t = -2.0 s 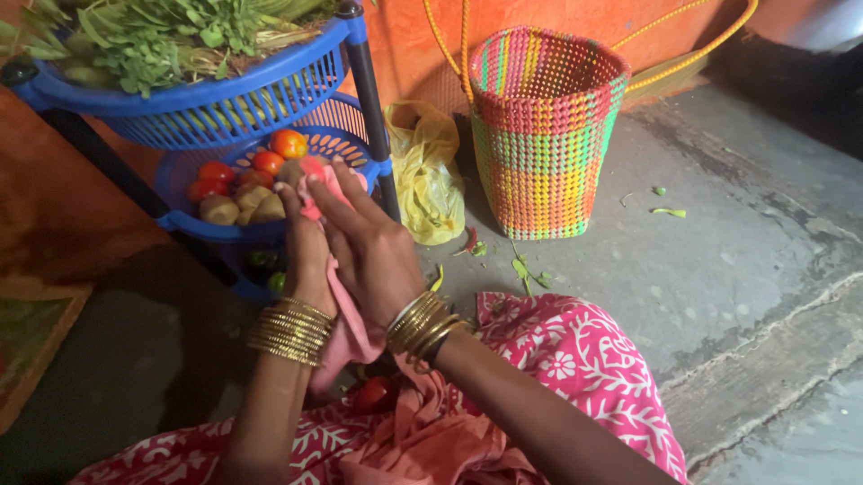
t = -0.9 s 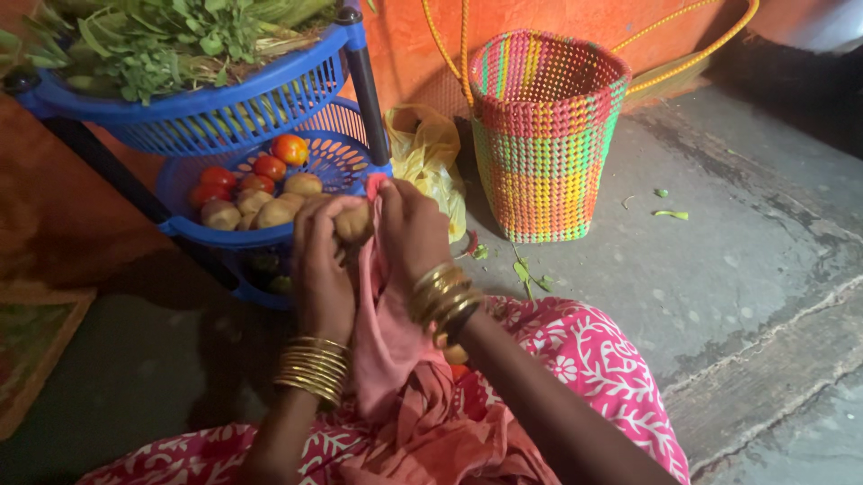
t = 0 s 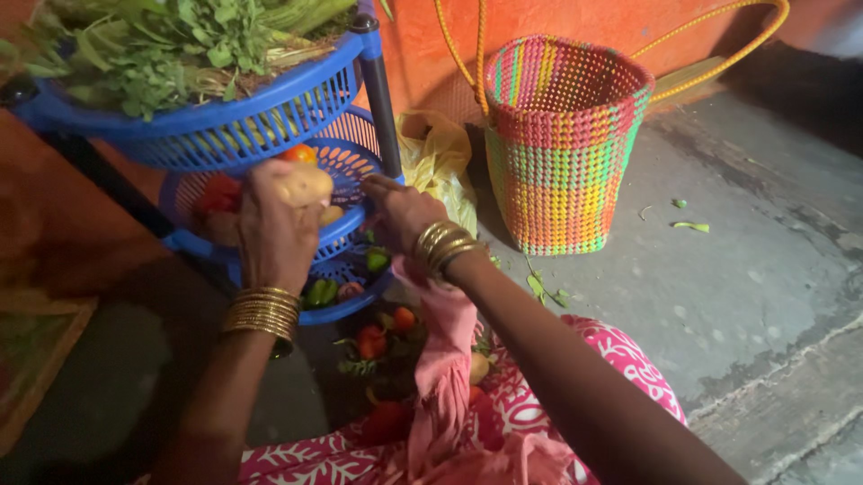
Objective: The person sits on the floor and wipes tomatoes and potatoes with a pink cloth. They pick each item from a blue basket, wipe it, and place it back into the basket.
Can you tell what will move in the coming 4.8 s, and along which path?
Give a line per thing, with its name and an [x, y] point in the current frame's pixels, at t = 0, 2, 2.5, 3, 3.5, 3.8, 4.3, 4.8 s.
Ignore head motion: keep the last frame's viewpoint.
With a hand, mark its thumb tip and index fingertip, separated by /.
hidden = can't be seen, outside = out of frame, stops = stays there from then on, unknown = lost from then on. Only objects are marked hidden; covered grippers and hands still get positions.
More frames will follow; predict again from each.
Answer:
pink cloth: [445, 364] [504, 428] [482, 453] [477, 461] [476, 431] [465, 422] [430, 395] [427, 404]
oval potato: [305, 186] [352, 198] [343, 195] stops
red tomato: [371, 342] [371, 342] [371, 342] [362, 312] [345, 272] [334, 245] [312, 193] [330, 198]
left hand: [324, 199]/[285, 162] [336, 202]/[358, 193] [398, 339]/[399, 311] [356, 296]/[368, 310] [366, 247]/[400, 245] [355, 235]/[378, 225] [301, 206]/[340, 203] [309, 208]/[314, 185]
right hand: [375, 225]/[361, 182] [467, 317]/[453, 322] [465, 317]/[455, 315] [466, 312]/[456, 310] [409, 242]/[410, 233] [386, 233]/[385, 216] [345, 171]/[335, 185] [362, 158]/[342, 179]

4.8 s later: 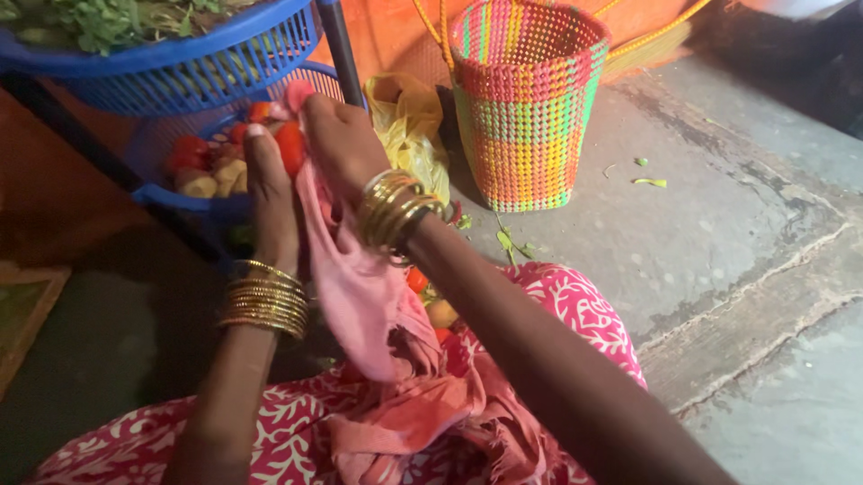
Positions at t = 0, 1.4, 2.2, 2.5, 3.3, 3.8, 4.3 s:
pink cloth: [378, 323] [390, 317] [397, 308] [389, 316] [385, 319] [386, 329] [411, 329]
red tomato: [287, 145] [343, 156] [325, 142] [314, 154] [328, 153] [354, 154] [336, 132]
left hand: [260, 144]/[267, 128] [322, 149]/[333, 144] [347, 158]/[315, 117] [345, 174]/[313, 128] [336, 173]/[316, 139] [360, 184]/[336, 144] [322, 151]/[339, 135]
right hand: [302, 86]/[288, 111] [370, 107]/[348, 141] [341, 98]/[334, 107] [316, 162]/[316, 136] [359, 106]/[346, 134] [381, 127]/[371, 142] [365, 157]/[356, 120]

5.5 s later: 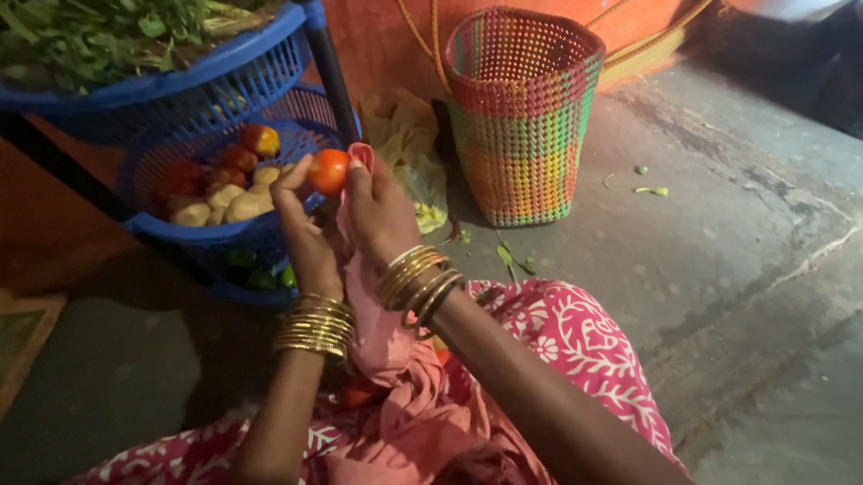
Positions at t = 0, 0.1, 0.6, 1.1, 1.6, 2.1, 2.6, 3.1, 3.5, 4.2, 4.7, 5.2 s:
pink cloth: [394, 350] [404, 348] [406, 343] [391, 343] [389, 353] [377, 357] [392, 341] [409, 319] [385, 281] [386, 292] [522, 284] [448, 413]
red tomato: [329, 171] [346, 167] [334, 179] [322, 190] [325, 194] [328, 197] [332, 200] [275, 152] [292, 141] stops
left hand: [324, 179]/[304, 154] [360, 197]/[331, 164] [340, 200]/[325, 172] [340, 203]/[312, 183] [293, 190]/[310, 182] [302, 193]/[304, 183] [325, 227]/[322, 196] [292, 171]/[254, 135] [289, 154]/[269, 132] [272, 144]/[273, 125] [294, 142]/[310, 132] [375, 286]/[388, 274]
right hand: [360, 163]/[350, 178] [379, 134]/[365, 172] [344, 150]/[344, 158] [363, 171]/[341, 190] [329, 152]/[322, 161] [334, 187]/[333, 162] [373, 176]/[367, 213] [306, 174]/[316, 144] [300, 155]/[305, 111] [316, 161]/[315, 137] [474, 205]/[438, 216] [443, 260]/[441, 254]

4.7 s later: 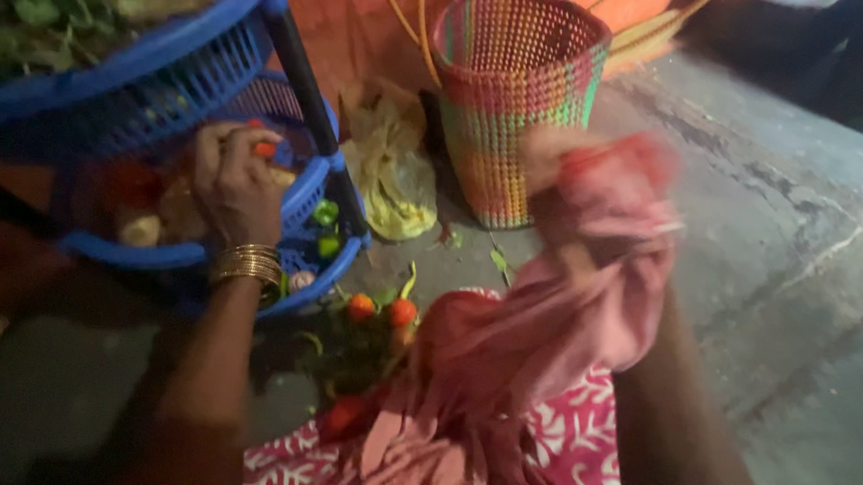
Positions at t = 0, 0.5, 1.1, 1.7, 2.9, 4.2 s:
pink cloth: [519, 330] [436, 444] [446, 441] [438, 439] [443, 423] [367, 356]
small orange-red tomato: [360, 309] [360, 309] [363, 300] [359, 290] [361, 259] hidden
left hand: [251, 150]/[270, 140] [354, 308]/[368, 293] [363, 317]/[373, 289] [372, 299]/[344, 288] [331, 237]/[371, 258] [268, 171]/[287, 166]
right hand: [462, 235]/[419, 246] [429, 274]/[427, 268] [429, 275]/[429, 270] [432, 273]/[428, 272] [425, 214]/[429, 208] [291, 132]/[303, 149]

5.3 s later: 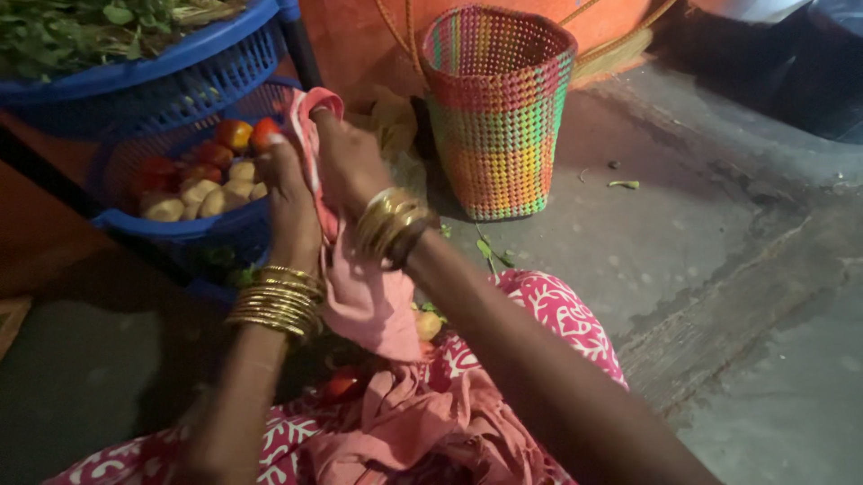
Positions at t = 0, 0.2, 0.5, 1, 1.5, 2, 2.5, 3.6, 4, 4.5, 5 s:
pink cloth: [375, 317] [377, 334] [381, 314] [385, 322] [392, 309] [385, 313] [382, 336] [389, 332] [386, 325] [393, 339] [386, 334]
small orange-red tomato: hidden hidden [308, 154] [313, 154] [319, 154] [325, 155] [331, 153] hidden hidden hidden hidden
left hand: [277, 144]/[296, 134] [248, 115]/[295, 129] [280, 143]/[288, 128] [302, 148]/[320, 149] [346, 165]/[326, 141] [345, 168]/[331, 147] [310, 164]/[327, 146] [321, 154]/[365, 141] [295, 176]/[309, 169] [312, 175]/[298, 153] [310, 161]/[303, 152]
right hand: [305, 114]/[314, 125] [291, 150]/[295, 122] [338, 106]/[336, 125] [340, 124]/[330, 102] [347, 125]/[331, 132] [357, 120]/[340, 122] [374, 144]/[361, 132] [318, 161]/[318, 131] [325, 127]/[305, 137] [315, 133]/[302, 118] [343, 143]/[322, 127]

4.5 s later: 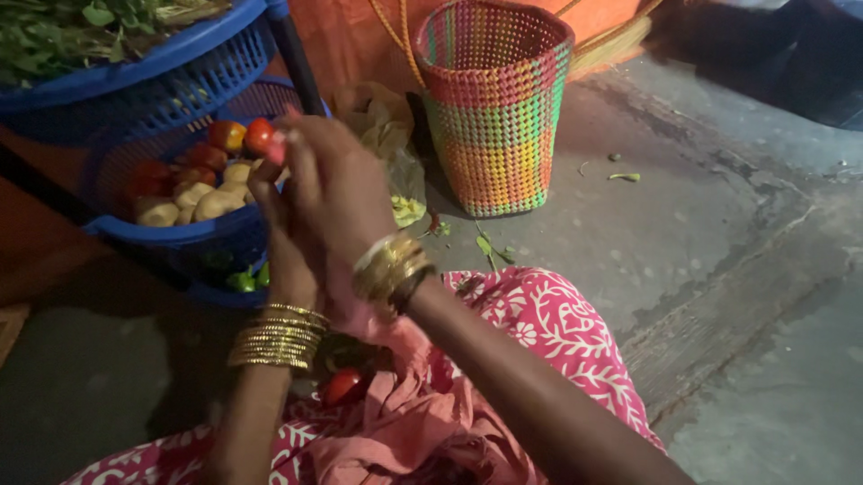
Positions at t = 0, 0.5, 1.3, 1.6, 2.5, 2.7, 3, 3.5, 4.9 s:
pink cloth: [388, 344] [382, 338] [392, 351] [393, 330] [413, 353] [409, 337] [376, 300] [366, 297] [421, 322]
small orange-red tomato: hidden hidden hidden [340, 183] [300, 208] [277, 170] hidden hidden hidden
left hand: [303, 180]/[289, 158] [300, 166]/[294, 156] [315, 173]/[320, 158] [345, 197]/[323, 161] [307, 214]/[270, 191] [284, 181]/[251, 149] [215, 157]/[198, 145] [237, 167]/[224, 152] [251, 180]/[257, 163]
right hand: [303, 138]/[290, 123] [332, 147]/[311, 131] [329, 149]/[318, 137] [359, 146]/[332, 159] [306, 244]/[301, 168] [278, 193]/[275, 148] [240, 165]/[257, 118] [264, 143]/[277, 103] [364, 139]/[342, 152]

